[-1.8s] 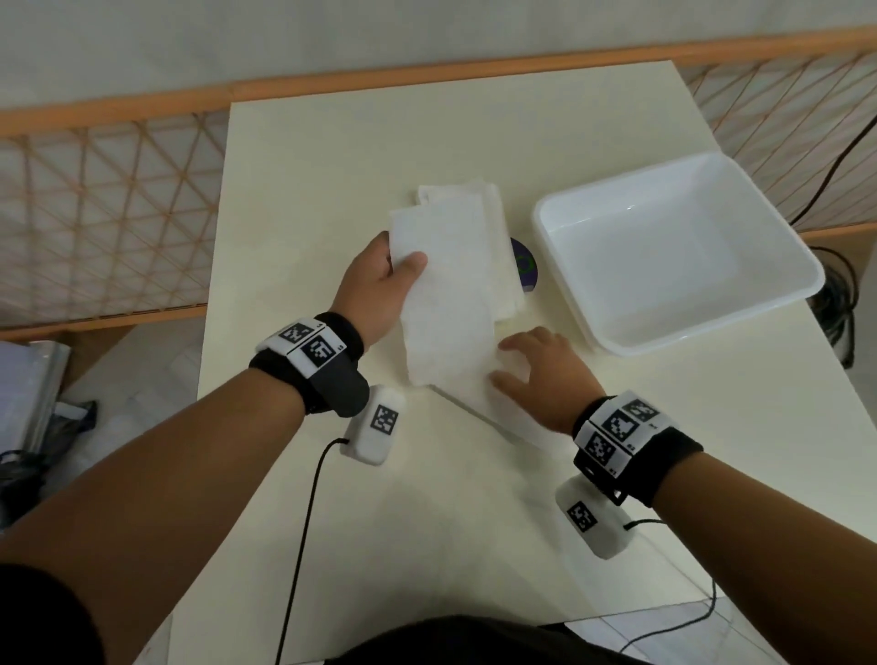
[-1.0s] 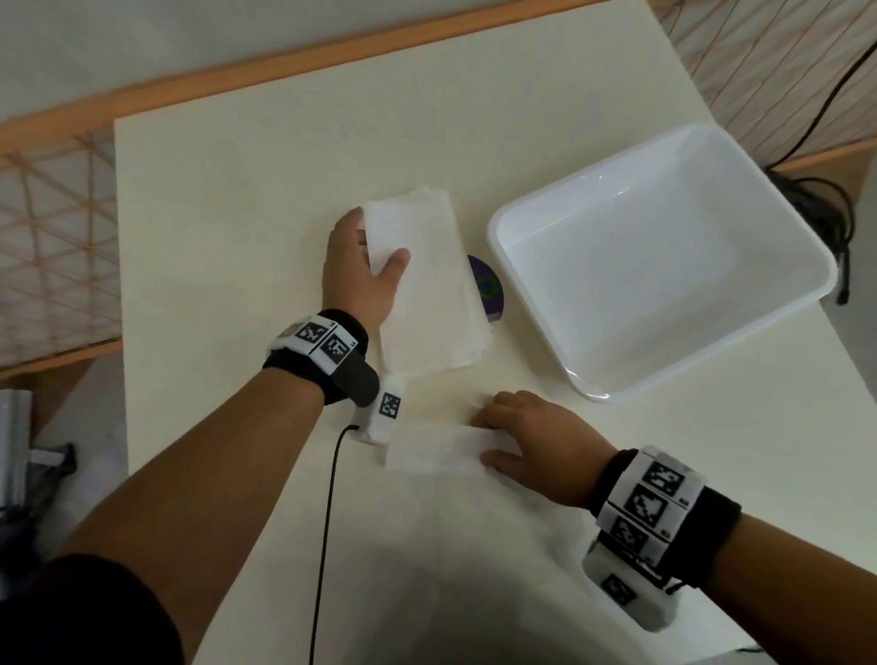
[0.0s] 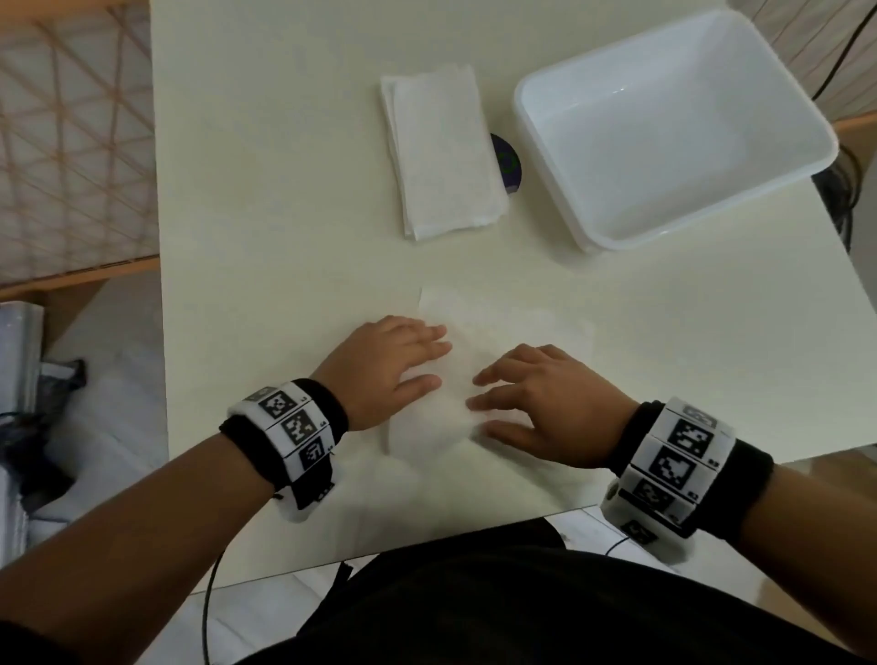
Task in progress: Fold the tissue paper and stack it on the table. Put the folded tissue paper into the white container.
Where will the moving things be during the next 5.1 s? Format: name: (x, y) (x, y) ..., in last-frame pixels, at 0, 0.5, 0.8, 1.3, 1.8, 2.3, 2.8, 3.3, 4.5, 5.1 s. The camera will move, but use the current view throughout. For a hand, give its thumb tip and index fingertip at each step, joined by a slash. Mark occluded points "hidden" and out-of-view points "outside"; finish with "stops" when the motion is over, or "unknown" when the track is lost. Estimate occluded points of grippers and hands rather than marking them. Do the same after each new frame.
white tissue sheet: (480, 377) (485, 368) (490, 371) (490, 422) (488, 414) (492, 415) (475, 357) (434, 140) (450, 146) hidden
stack of folded white tissues: (444, 154) (444, 154) (444, 154) (444, 154) (444, 154) (444, 154) (444, 154) (444, 154) (450, 159) (436, 91)
left hand: (440, 380)/(447, 349) (438, 406)/(452, 340) (415, 430)/(426, 398) (375, 406)/(379, 406) (468, 443)/(470, 372) (437, 456)/(428, 373) (462, 339)/(461, 333) (411, 139)/(409, 143) (442, 148)/(374, 134) (445, 96)/(431, 83)
right hand: (480, 426)/(472, 413) (497, 331)/(492, 283) (503, 318)/(499, 296) (480, 473)/(505, 447) (486, 448)/(502, 365) (538, 398)/(547, 355) (508, 304)/(507, 291) (473, 98)/(487, 33) (437, 110)/(430, 79) (429, 13)/outside

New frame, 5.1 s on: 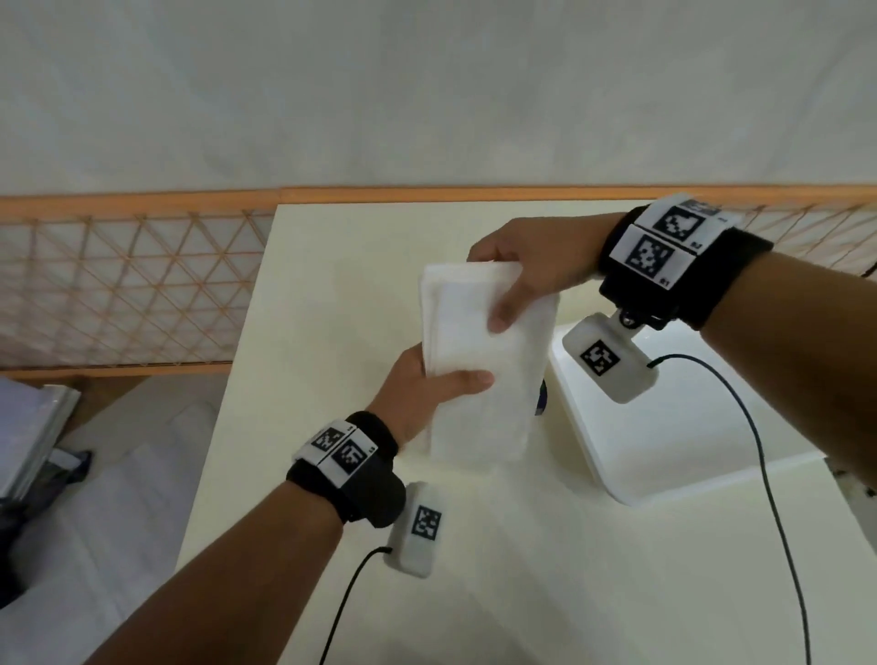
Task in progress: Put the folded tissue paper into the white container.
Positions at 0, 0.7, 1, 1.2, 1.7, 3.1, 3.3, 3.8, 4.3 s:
stack of folded white tissues: (484, 361) (511, 472) (585, 439) (657, 412) (729, 400) (593, 419) (588, 427) (610, 420) (677, 395)
left hand: (492, 383)/(481, 354) (513, 451)/(513, 418) (576, 435)/(562, 389) (629, 388)/(616, 367) (685, 370)/(663, 353) (551, 379)/(550, 375) (548, 385)/(549, 382) (581, 395)/(571, 383) (636, 355)/(629, 348)
right hand: (489, 331)/(474, 299) (538, 435)/(564, 411) (620, 398)/(634, 385) (685, 357)/(686, 338) (748, 342)/(747, 333) (627, 387)/(618, 382) (619, 393)/(617, 386) (629, 367)/(637, 335) (688, 368)/(694, 357)

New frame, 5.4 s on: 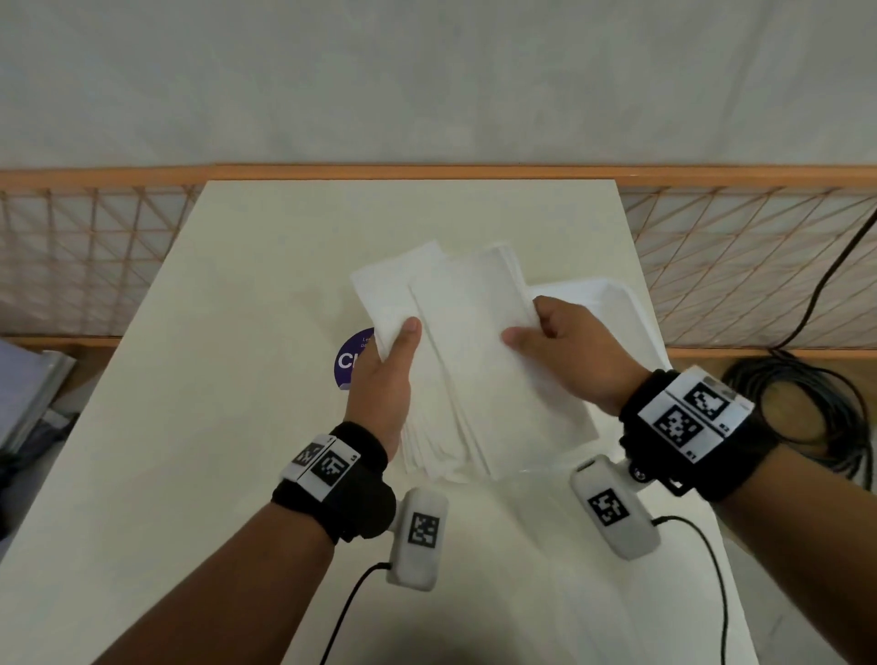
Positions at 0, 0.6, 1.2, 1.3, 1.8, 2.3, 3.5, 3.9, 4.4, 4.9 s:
stack of folded white tissues: (422, 357) (455, 365) (474, 360) (481, 360) (467, 369) (456, 373) (459, 350) (461, 359) (393, 342) (359, 353)
small bunch of folded white tissues: (502, 362) (580, 377) (595, 382) (595, 382) hidden hidden hidden hidden hidden hidden
small bunch of folded white tissues: hidden hidden hidden hidden hidden hidden hidden hidden (481, 333) (480, 384)
left hand: (415, 316)/(421, 310) (436, 328)/(442, 323) (459, 323)/(466, 318) (465, 323)/(468, 317) (462, 348)/(454, 327) (449, 352)/(435, 329) (399, 304)/(419, 322) (416, 310)/(428, 322) (366, 310)/(376, 306) (317, 329)/(323, 327)
right hand: (504, 328)/(518, 339) (590, 355)/(600, 353) (564, 316)/(594, 303) (540, 298)/(544, 312) (499, 334)/(517, 325) (484, 333)/(521, 305) (485, 308)/(487, 307) (473, 320)/(480, 312) (488, 314)/(491, 314) (488, 356)/(499, 360)

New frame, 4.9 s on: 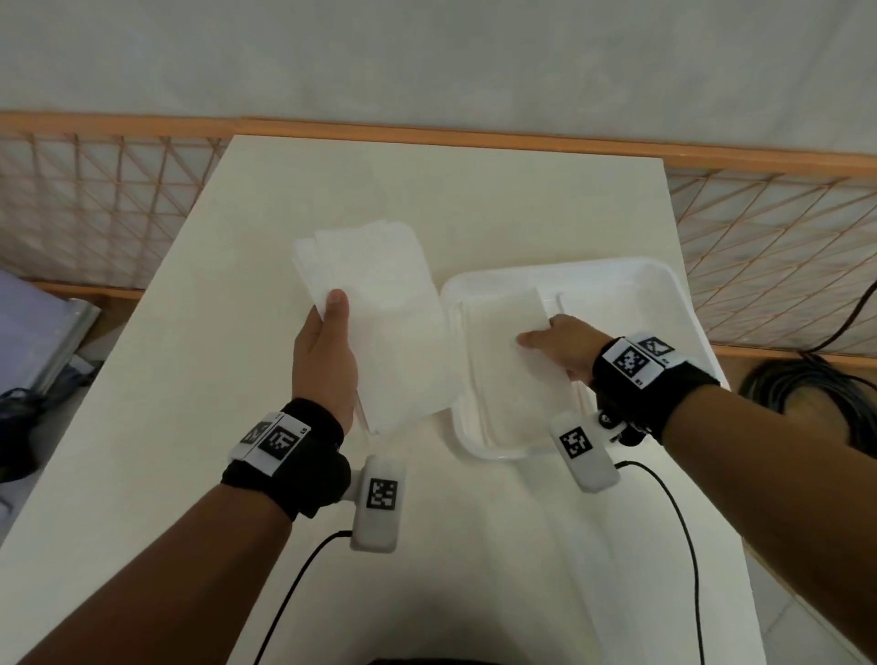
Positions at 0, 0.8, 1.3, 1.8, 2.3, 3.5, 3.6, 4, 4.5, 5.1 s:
stack of folded white tissues: (385, 324) (401, 325) (411, 326) (436, 332) (479, 348) (506, 360) (513, 354) (526, 346) (461, 346) (373, 354)
small bunch of folded white tissues: hidden hidden hidden hidden hidden hidden hidden hidden (561, 317) (502, 364)
left hand: (343, 295)/(350, 294) (364, 291)/(386, 287) (371, 289)/(392, 284) (394, 290)/(408, 285) (434, 290)/(437, 289) (452, 315)/(480, 320) (458, 306)/(491, 315) (467, 297)/(516, 305) (479, 295)/(481, 292) (353, 315)/(344, 292)
right hand: (514, 337)/(525, 342) (512, 363)/(540, 338) (510, 354)/(538, 342) (516, 321)/(527, 307) (532, 319)/(535, 301) (550, 312)/(563, 297) (561, 304)/(562, 295) (554, 304)/(568, 283) (562, 285)/(578, 268) (492, 340)/(511, 334)

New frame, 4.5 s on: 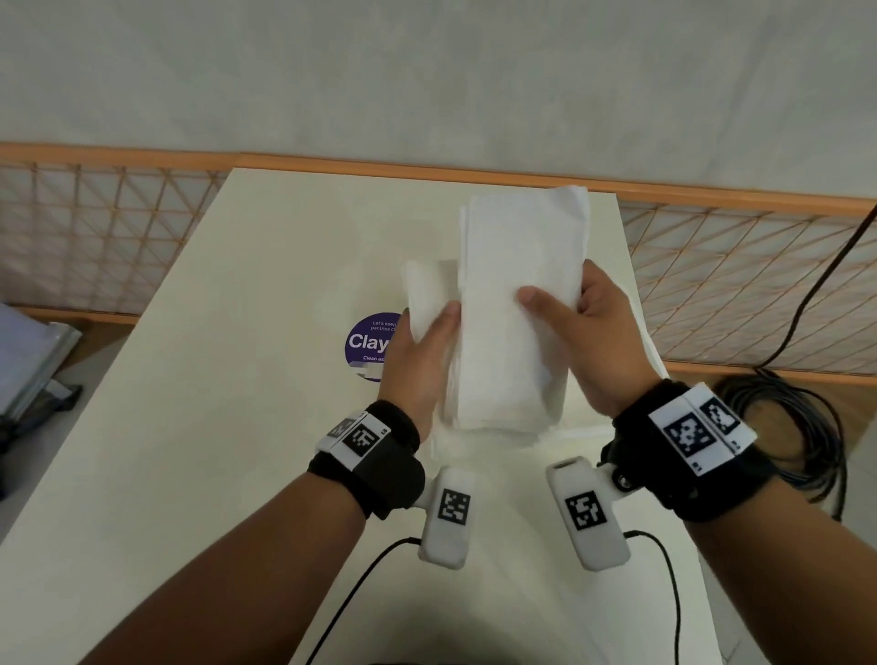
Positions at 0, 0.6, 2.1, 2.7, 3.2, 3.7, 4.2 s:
stack of folded white tissues: (441, 343) (365, 352) (553, 362) (606, 336) (591, 338) (594, 372) (578, 387)
small bunch of folded white tissues: (518, 310) (478, 366) hidden (478, 351) stops
left hand: (455, 298)/(458, 298) (349, 318)/(341, 299) (535, 300)/(530, 305) (602, 331)/(565, 313) (584, 330)/(552, 298) (591, 364)/(556, 338) (588, 384)/(542, 362)
right hand: (520, 288)/(534, 277) (469, 346)/(486, 342) (565, 335)/(560, 328) (622, 326)/(632, 313) (660, 301)/(650, 307) (649, 390)/(639, 370) (647, 390)/(638, 369)

